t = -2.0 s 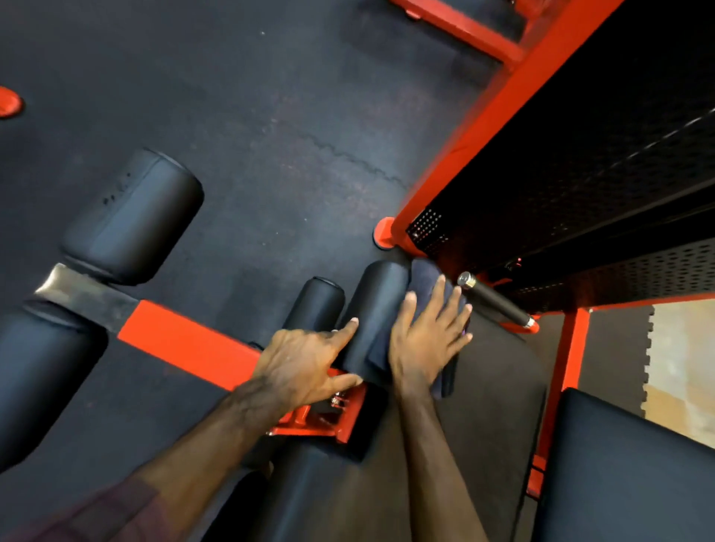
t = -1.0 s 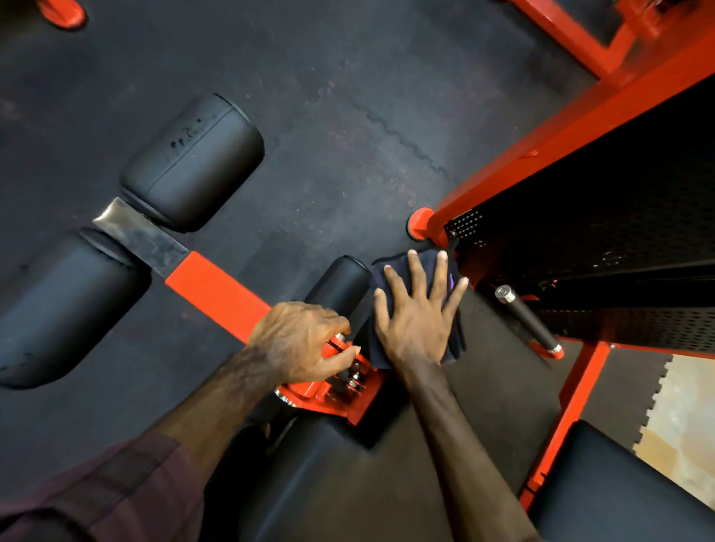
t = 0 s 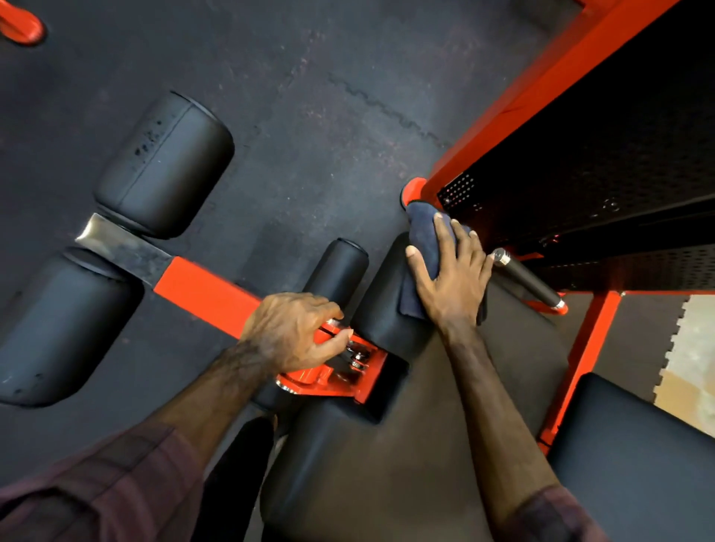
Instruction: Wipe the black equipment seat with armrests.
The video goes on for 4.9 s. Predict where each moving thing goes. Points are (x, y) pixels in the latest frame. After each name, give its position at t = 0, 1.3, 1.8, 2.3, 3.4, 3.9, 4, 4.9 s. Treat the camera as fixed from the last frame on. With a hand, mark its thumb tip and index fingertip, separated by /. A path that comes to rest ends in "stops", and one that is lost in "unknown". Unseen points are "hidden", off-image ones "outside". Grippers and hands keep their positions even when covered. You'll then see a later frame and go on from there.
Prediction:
dark blue cleaning cloth: (433, 263) (391, 286) (398, 250) (409, 248) (473, 287) (506, 311) (494, 306) (558, 363)
right hand: (413, 248)/(439, 220) (343, 306)/(359, 296) (379, 235)/(385, 229) (407, 235)/(414, 229) (486, 270)/(478, 266) (509, 292)/(508, 290) (503, 292)/(501, 287) (559, 365)/(566, 365)

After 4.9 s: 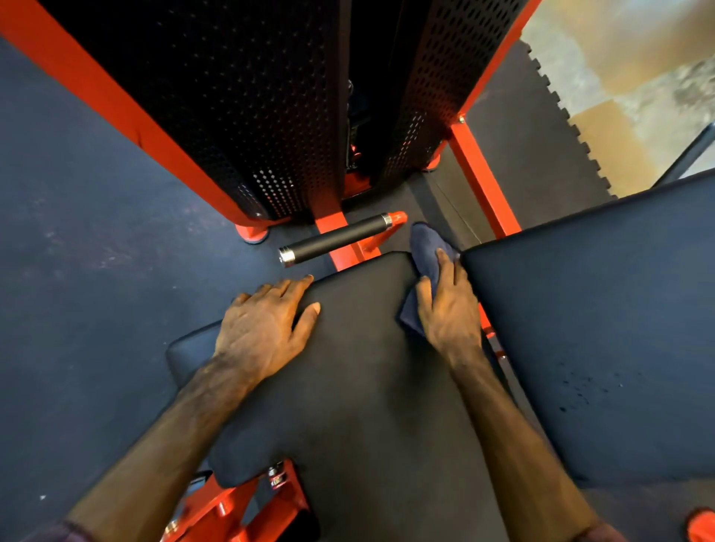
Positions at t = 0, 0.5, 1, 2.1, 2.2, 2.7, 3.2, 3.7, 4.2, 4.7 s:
dark blue cleaning cloth: (430, 276) (455, 323) (481, 384) (512, 455) (515, 466) (519, 517) outside outside outside outside
left hand: (313, 305)/(303, 279) (316, 305)/(306, 279) (339, 328)/(350, 290) (422, 478)/(439, 438) (425, 483)/(442, 443) (426, 500)/(447, 465) (419, 538)/(442, 505) outside outside outside
right hand: (426, 283)/(443, 264) (441, 323)/(467, 295) (463, 364)/(492, 336) (507, 427)/(525, 405) (526, 455)/(542, 435) (534, 513)/(552, 502) outside outside outside outside

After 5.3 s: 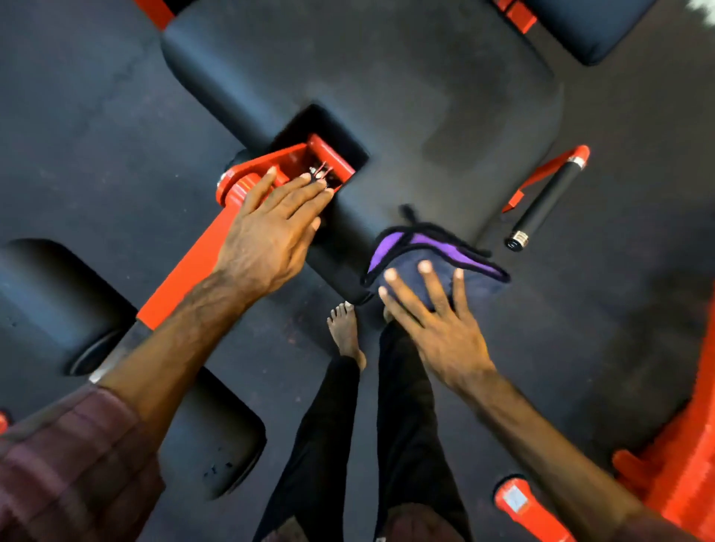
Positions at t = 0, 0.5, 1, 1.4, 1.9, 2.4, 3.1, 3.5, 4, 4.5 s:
dark blue cleaning cloth: (433, 268) (408, 248) (383, 229) (414, 183) outside hidden hidden hidden hidden hidden
left hand: (312, 215)/(322, 187) (287, 218)/(289, 187) (286, 222)/(292, 200) (289, 217)/(298, 188) outside unknown

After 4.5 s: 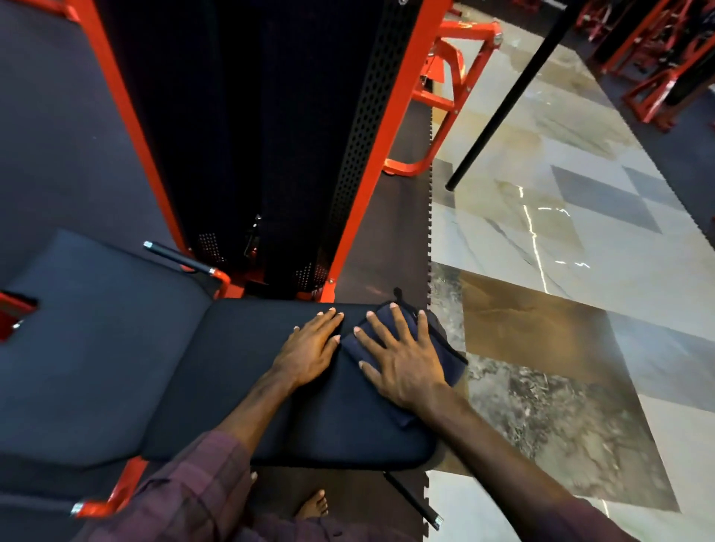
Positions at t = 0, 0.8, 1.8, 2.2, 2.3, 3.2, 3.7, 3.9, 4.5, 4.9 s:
dark blue cleaning cloth: (403, 355) (386, 343) (365, 370) (347, 397) (335, 382) (296, 421) (322, 398) (322, 361) (342, 329) (333, 320)
left hand: (337, 337)/(338, 313) (317, 357)/(315, 333) (268, 391)/(243, 369) (257, 407)/(234, 385) (256, 409)/(234, 387) (240, 418)/(224, 397) (239, 415)/(219, 396) (243, 407)/(221, 395) (243, 401)/(221, 393) (242, 405)/(217, 399)
right hand: (367, 361)/(368, 329) (344, 354)/(346, 322) (327, 378)/(323, 346) (309, 407)/(303, 375) (297, 397)/(295, 366) (271, 452)/(259, 419) (299, 424)/(280, 399) (288, 377)/(283, 350) (321, 349)/(301, 333) (311, 340)/(291, 325)

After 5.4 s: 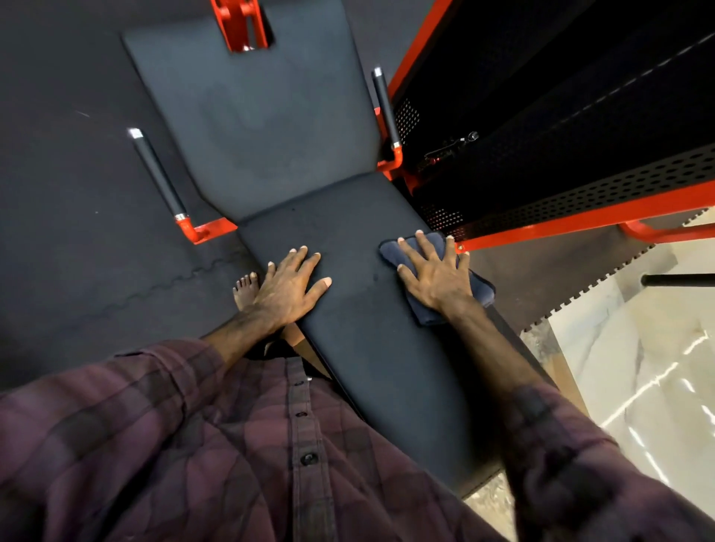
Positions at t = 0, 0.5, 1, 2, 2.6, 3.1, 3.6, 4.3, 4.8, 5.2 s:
dark blue cleaning cloth: (436, 277) (395, 274) (370, 291) (336, 281) (338, 287) (370, 259) (384, 253) (415, 237) (397, 226) (388, 220)
left hand: (327, 279)/(313, 254) (317, 275)/(307, 252) (298, 268)/(289, 246) (273, 254)/(266, 242) (270, 248)/(265, 238) (281, 246)/(268, 230) (286, 242)/(270, 225) stops
right hand: (399, 266)/(402, 240) (360, 271)/(360, 242) (340, 292)/(332, 262) (300, 287)/(298, 259) (310, 284)/(304, 259) (340, 256)/(344, 231) (355, 256)/(355, 232) (386, 230)/(396, 210) (371, 228)/(371, 207) (360, 223)/(359, 202)

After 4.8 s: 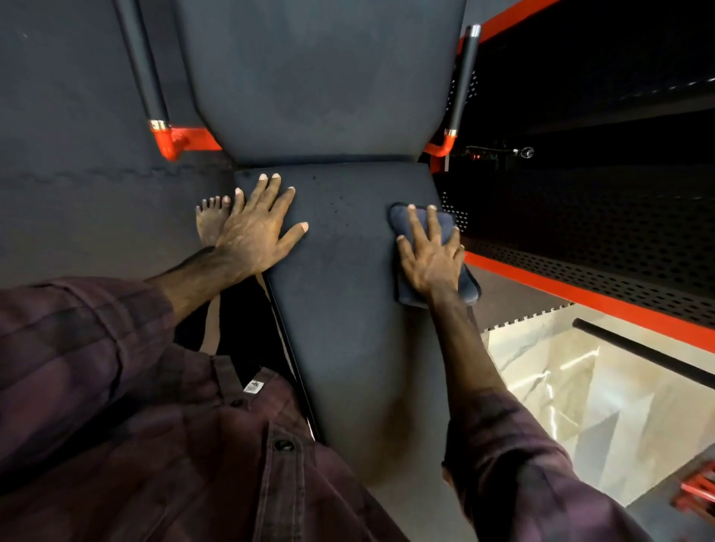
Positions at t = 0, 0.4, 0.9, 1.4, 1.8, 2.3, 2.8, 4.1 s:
dark blue cleaning cloth: (431, 255) (424, 243) (408, 260) (390, 247) (363, 254) (347, 239) (324, 230) (321, 197)
left hand: (302, 225)/(286, 187) (305, 224)/(287, 187) (305, 223)/(287, 189) (295, 218)/(281, 187) (281, 212)/(270, 186) (267, 204)/(259, 181) (245, 193)/(249, 178) (245, 181)/(246, 167)
right hand: (401, 246)/(410, 217) (391, 234)/(398, 205) (381, 261)/(370, 230) (360, 237)/(356, 206) (333, 246)/(326, 214) (314, 231)/(314, 199) (286, 225)/(288, 191) (286, 186)/(291, 158)

